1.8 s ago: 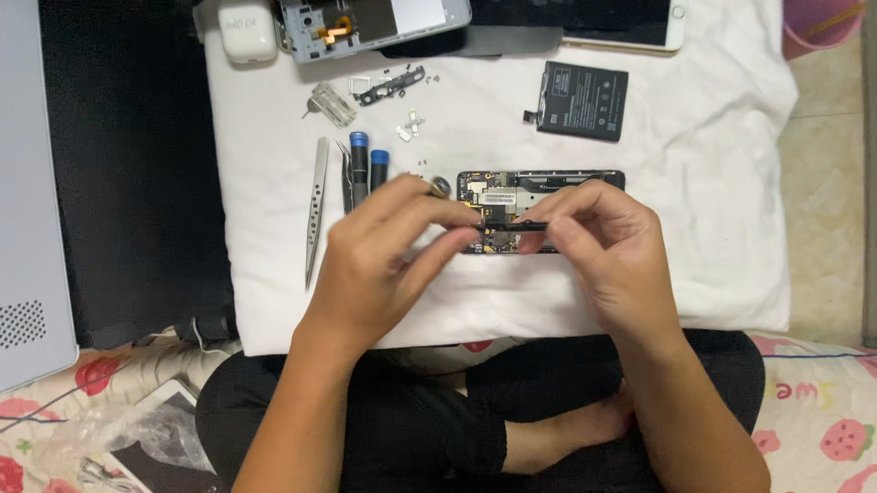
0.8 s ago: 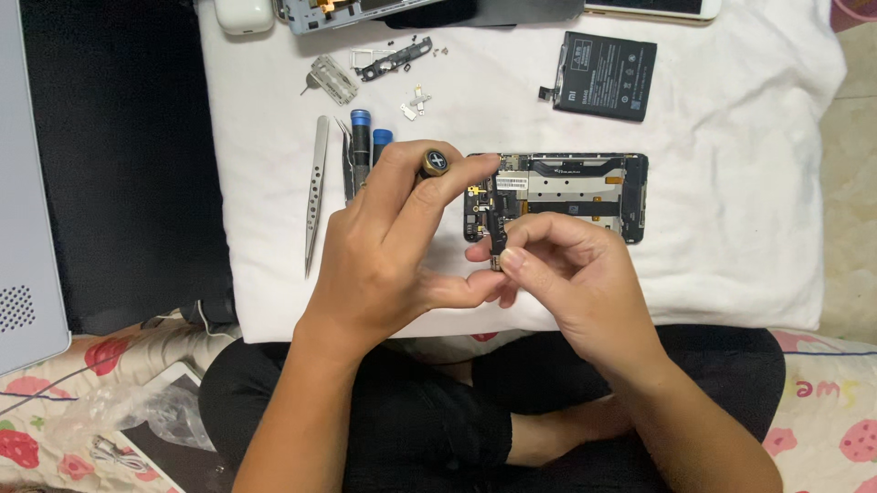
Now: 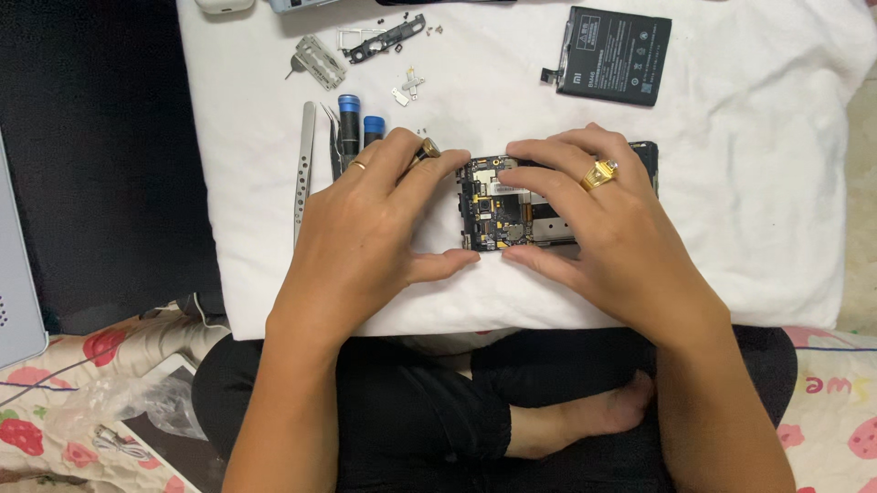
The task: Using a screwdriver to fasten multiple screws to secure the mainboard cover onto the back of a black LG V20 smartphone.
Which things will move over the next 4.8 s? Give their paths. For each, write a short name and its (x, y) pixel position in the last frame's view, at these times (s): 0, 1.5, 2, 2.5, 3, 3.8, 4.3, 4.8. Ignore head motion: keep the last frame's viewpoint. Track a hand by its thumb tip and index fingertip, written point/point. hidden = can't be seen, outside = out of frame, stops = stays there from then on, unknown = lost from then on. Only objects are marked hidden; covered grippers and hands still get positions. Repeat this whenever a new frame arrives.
right hand: (501, 245)/(504, 179) (501, 244)/(502, 182) (505, 239)/(479, 191) stops

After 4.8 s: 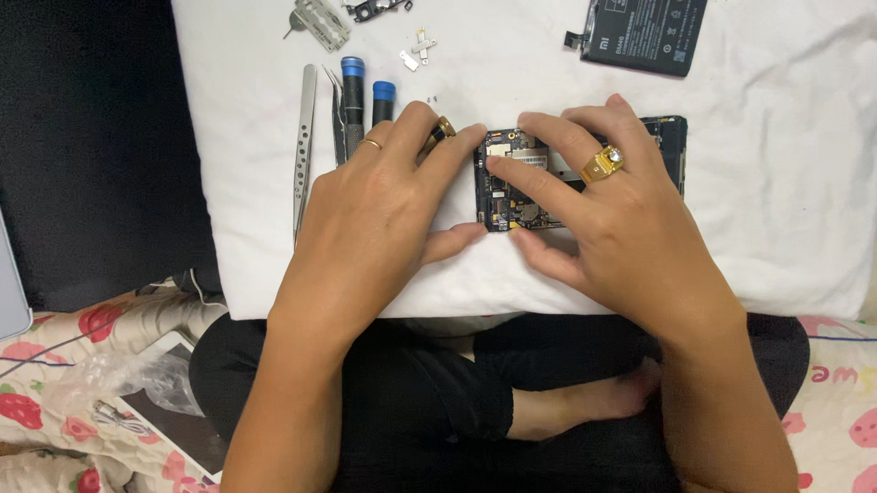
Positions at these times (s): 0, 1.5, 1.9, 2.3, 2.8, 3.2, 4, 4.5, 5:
gold screwdriver: (441, 129) hidden (294, 116) (295, 81) (336, 95) (337, 94) (422, 155) (437, 155) (441, 159)
tiny screw: hidden (427, 101) (427, 101) (427, 101) (427, 101) (425, 100) (514, 200) hidden hidden
left hand: (473, 234)/(473, 130) (363, 131)/(414, 30) (209, 66)/(253, 54) (293, 58)/(199, 7) (349, 76)/(283, 6) (353, 78)/(303, 8) (430, 138)/(410, 70) (443, 141)/(424, 76) (449, 142)/(429, 77)
right hand: (517, 221)/(498, 165) (515, 218)/(492, 168) (518, 215)/(491, 166) (518, 215)/(491, 169) (514, 219)/(493, 173) (515, 219)/(494, 175) (494, 212)/(494, 172) (505, 191)/(493, 172) (508, 187)/(499, 169)

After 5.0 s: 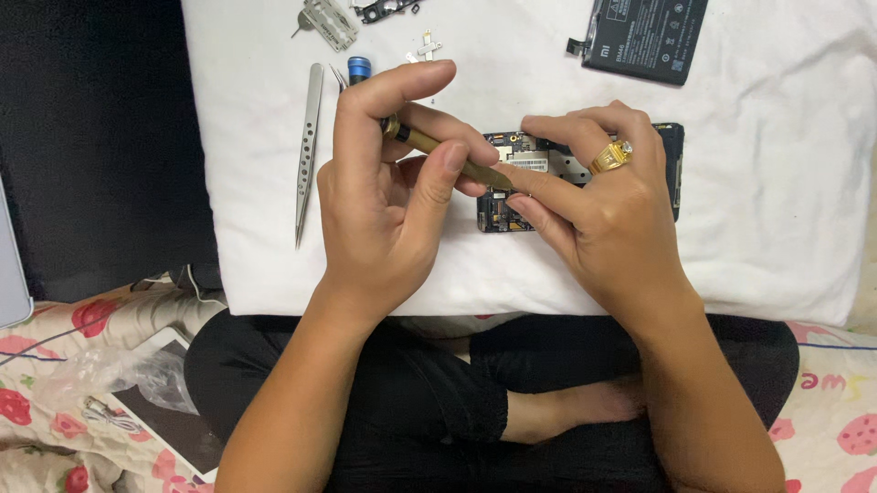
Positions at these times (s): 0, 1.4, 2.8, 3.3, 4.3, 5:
gold screwdriver: (447, 155) (429, 154) hidden (480, 154) hidden (383, 93)
left hand: (456, 139)/(438, 75) (459, 141)/(451, 96) (491, 148)/(531, 113) (505, 143)/(510, 97) (494, 142)/(525, 102) (411, 119)/(348, 21)
right hand: (510, 187)/(501, 169) (474, 222)/(496, 169) (477, 215)/(489, 159) (478, 220)/(494, 166) (480, 220)/(498, 165) (489, 229)/(496, 158)

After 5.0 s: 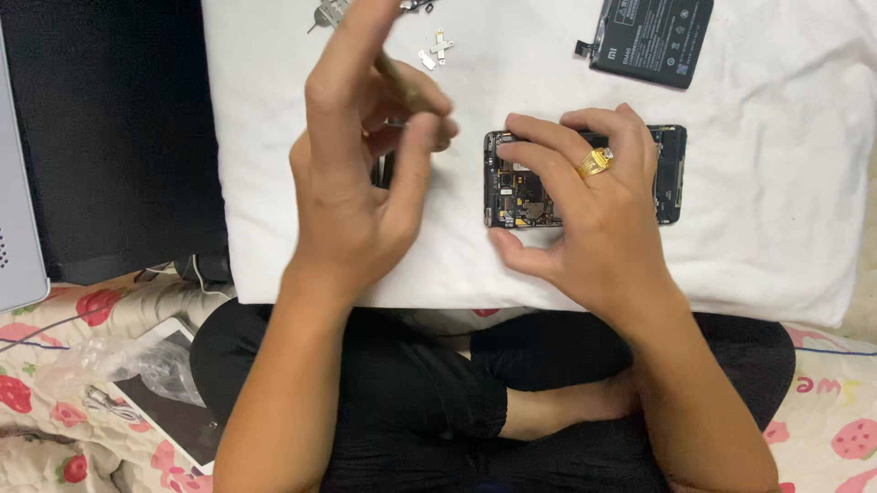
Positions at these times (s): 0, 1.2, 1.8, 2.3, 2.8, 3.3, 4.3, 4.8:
gold screwdriver: (401, 85) (473, 161) (322, 64) (373, 89) (386, 100) (454, 140) stops
tiny screw: hidden (446, 98) (446, 98) (443, 99) (472, 126) hidden hidden hidden
left hand: (426, 112)/(373, 13) (502, 171)/(471, 192) (343, 72)/outside (397, 82)/(355, 10) (414, 91)/(351, 15) (479, 138)/(443, 57) (487, 145)/(457, 65) (485, 141)/(449, 57)
right hand: (496, 224)/(505, 153) (527, 201)/(557, 161) (507, 228)/(554, 184) (491, 217)/(537, 153) (509, 166)/(524, 139) (514, 162)/(527, 158) (519, 160)/(533, 172) (497, 177)/(522, 144)

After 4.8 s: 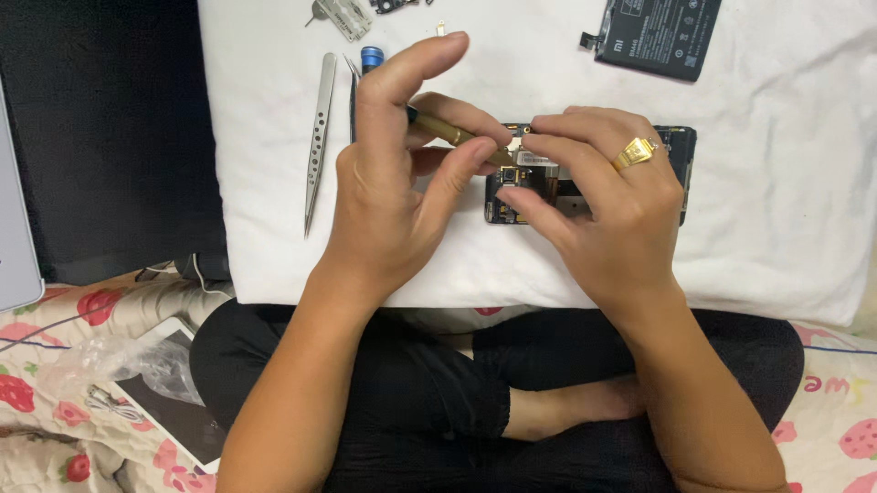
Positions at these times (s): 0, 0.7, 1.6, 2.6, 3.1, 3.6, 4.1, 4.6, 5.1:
gold screwdriver: (456, 137) (465, 111) hidden hidden hidden (510, 88) (508, 93) (507, 97) (419, 56)
left hand: (488, 136)/(450, 48) (492, 113)/(478, 51) (532, 69)/(612, 21) (522, 70)/(589, 8) (501, 97)/(602, 31) (511, 79)/(578, 3) (485, 111)/(596, 19) (523, 99)/(580, 2) (451, 69)/outside
right hand: (500, 173)/(526, 139) (487, 180)/(509, 153) (491, 177)/(509, 150) (490, 181)/(513, 157) stops

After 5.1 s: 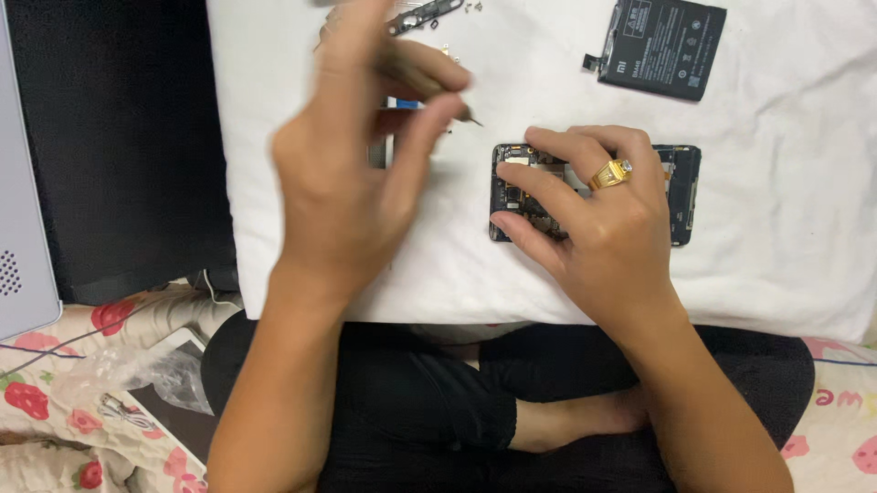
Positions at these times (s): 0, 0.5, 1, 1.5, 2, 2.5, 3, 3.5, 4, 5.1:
gold screwdriver: (418, 82) (386, 58) (393, 63) (482, 123) (488, 126) (479, 138) hidden hidden hidden hidden
opened black smartphone: (593, 194) (592, 194) (595, 193) (595, 192) (593, 191) (594, 191) (601, 177) stops
tiny screw: hidden (431, 128) (463, 124) (542, 182) (538, 183) hidden hidden hidden hidden hidden
left hand: (449, 93)/outside (403, 64)/(368, 15) (411, 67)/(362, 4) (502, 134)/(468, 30) (512, 137)/(481, 37) (523, 158)/(482, 65) (531, 189)/(508, 154) (529, 187)/(522, 147) (529, 196)/(527, 164) (522, 209)/(566, 192)
right hand: (494, 203)/(510, 175) (494, 201)/(510, 173) (503, 196)/(516, 165) (525, 176)/(540, 174) (524, 172)/(544, 182) (502, 216)/(547, 141) (522, 207)/(560, 139) (518, 218)/(557, 146) stops

